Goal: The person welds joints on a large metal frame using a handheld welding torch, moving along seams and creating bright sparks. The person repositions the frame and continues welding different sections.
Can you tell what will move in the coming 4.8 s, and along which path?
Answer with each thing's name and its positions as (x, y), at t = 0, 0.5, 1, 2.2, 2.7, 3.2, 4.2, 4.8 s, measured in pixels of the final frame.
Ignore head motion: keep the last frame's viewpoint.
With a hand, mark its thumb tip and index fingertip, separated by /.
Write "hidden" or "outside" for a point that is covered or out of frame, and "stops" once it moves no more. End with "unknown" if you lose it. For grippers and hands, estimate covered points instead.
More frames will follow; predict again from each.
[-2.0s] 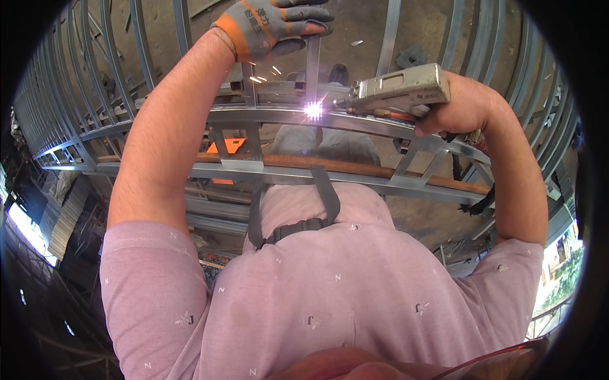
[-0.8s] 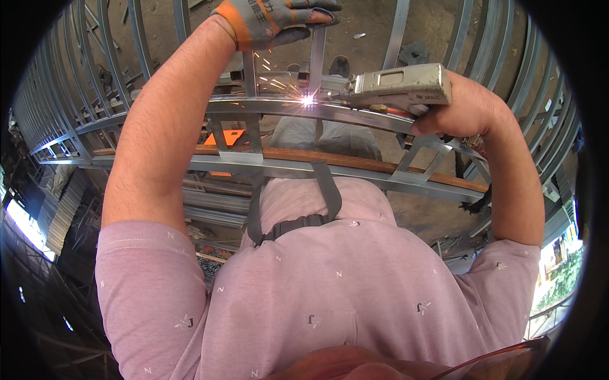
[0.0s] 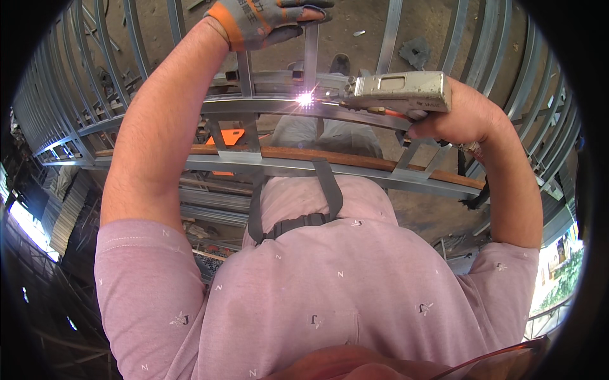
silver handheld welding torch: (400, 94) (399, 95) (400, 98) (345, 65) (333, 66) (332, 69) (339, 70) (343, 66)
left hand: (300, 24)/(328, 15) (300, 26)/(331, 15) (300, 27)/(331, 15) (237, 22)/outside stops
right hand: (416, 135)/(393, 97) (414, 136)/(394, 100) (412, 137)/(394, 99) (366, 113)/(350, 82) (354, 109)/(338, 84) (354, 111)/(337, 87) (361, 112)/(339, 82) (365, 110)/(343, 77)

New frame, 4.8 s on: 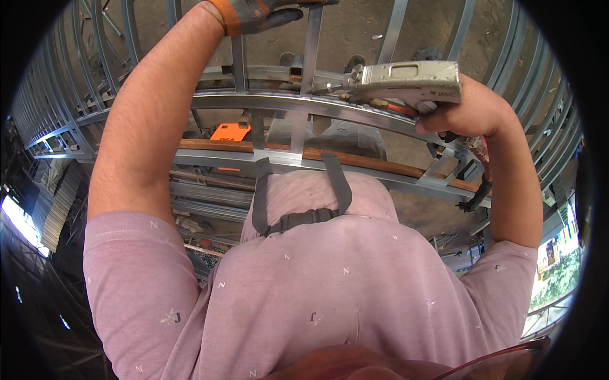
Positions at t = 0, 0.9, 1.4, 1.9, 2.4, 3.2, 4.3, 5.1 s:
silver handheld welding torch: (406, 84) (397, 88) (397, 90) (401, 91) (400, 91) (476, 94) (329, 58) (334, 61)
left hand: (299, 11)/outside (295, 12)/outside (318, 5)/outside (298, 10)/outside stops
right hand: (424, 128)/(403, 93) (413, 132)/(393, 93) (412, 133)/(394, 94) (415, 132)/(397, 94) (414, 132)/(396, 95) (482, 168)/(478, 121) (350, 103)/(335, 80) (354, 105)/(336, 79)

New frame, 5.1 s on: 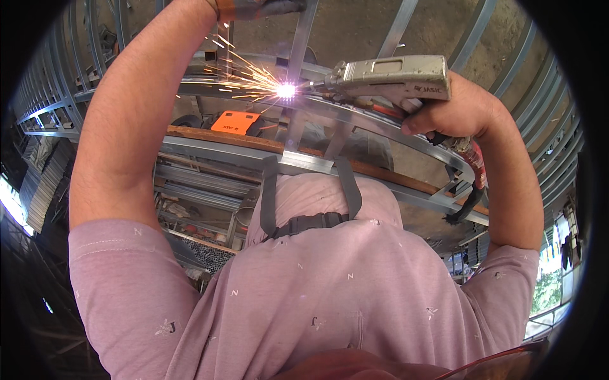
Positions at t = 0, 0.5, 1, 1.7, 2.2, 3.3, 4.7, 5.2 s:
silver handheld welding torch: (392, 80) (395, 81) (399, 82) (379, 73) (312, 55) (326, 59) (312, 59) (231, 53)
right hand: (407, 129)/(389, 97) (411, 129)/(394, 99) (416, 130)/(400, 100) (398, 148)/(377, 98) (333, 110)/(320, 80) (344, 112)/(329, 76) (323, 152)/(312, 85) (246, 103)/(240, 73)

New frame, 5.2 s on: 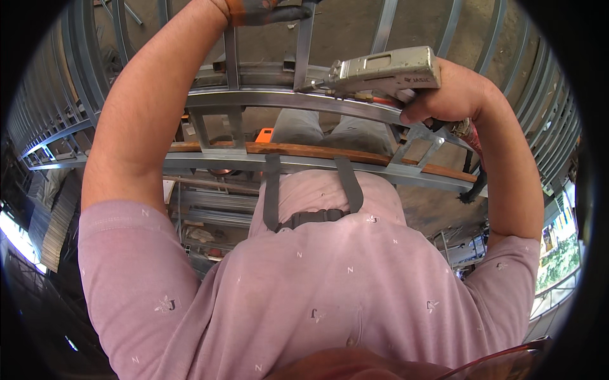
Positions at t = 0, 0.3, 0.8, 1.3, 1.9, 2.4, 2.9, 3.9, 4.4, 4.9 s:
silver handheld welding torch: (385, 74) (385, 74) (383, 75) (389, 75) (394, 75) (427, 75) (318, 53) (321, 61) (326, 62) (328, 58)
left hand: (305, 9)/outside (302, 7)/outside (308, 1)/outside (312, 1)/outside (307, 3)/outside outside outside outside stops
right hand: (410, 122)/(387, 93) (409, 119)/(385, 91) (409, 117)/(387, 87) (414, 116)/(392, 86) (419, 117)/(396, 89) (440, 129)/(423, 91) (346, 105)/(329, 79) (345, 106)/(324, 76) (350, 105)/(332, 76) (355, 102)/(336, 73)

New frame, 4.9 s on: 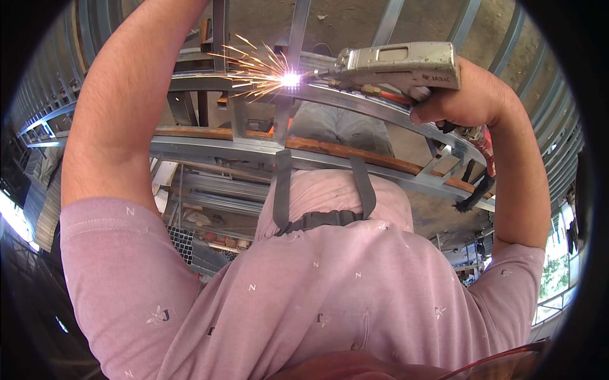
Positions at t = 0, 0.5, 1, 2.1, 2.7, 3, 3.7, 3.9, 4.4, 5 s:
silver handheld welding torch: (397, 67) (400, 68) (377, 55) (312, 47) (318, 46) (322, 47) (343, 37) (322, 43) (319, 50) (318, 50)
right hand: (418, 118)/(400, 84) (423, 119)/(408, 87) (396, 132)/(375, 75) (338, 94)/(318, 61) (345, 92)/(324, 59) (350, 93)/(331, 63) (362, 90)/(349, 57) (342, 92)/(328, 59) (341, 96)/(322, 62) (341, 96)/(322, 63)

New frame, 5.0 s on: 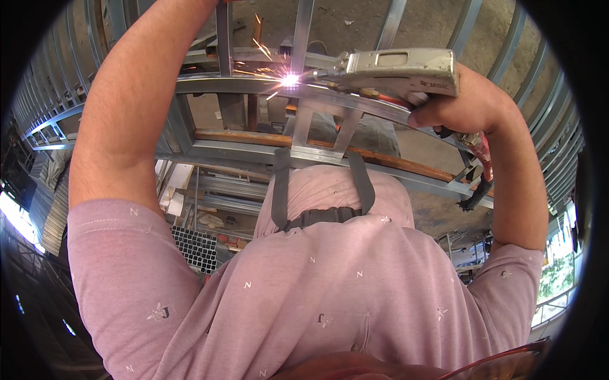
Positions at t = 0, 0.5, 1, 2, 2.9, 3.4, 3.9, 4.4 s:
silver handheld welding torch: (396, 72) (394, 74) (401, 75) (312, 39) (321, 41) (326, 42) (334, 43) (336, 41)
right hand: (416, 120)/(396, 85) (414, 120)/(393, 85) (419, 124)/(402, 89) (340, 96)/(322, 66) (347, 93)/(327, 61) (353, 92)/(337, 63) (359, 93)/(342, 62) (360, 96)/(347, 67)

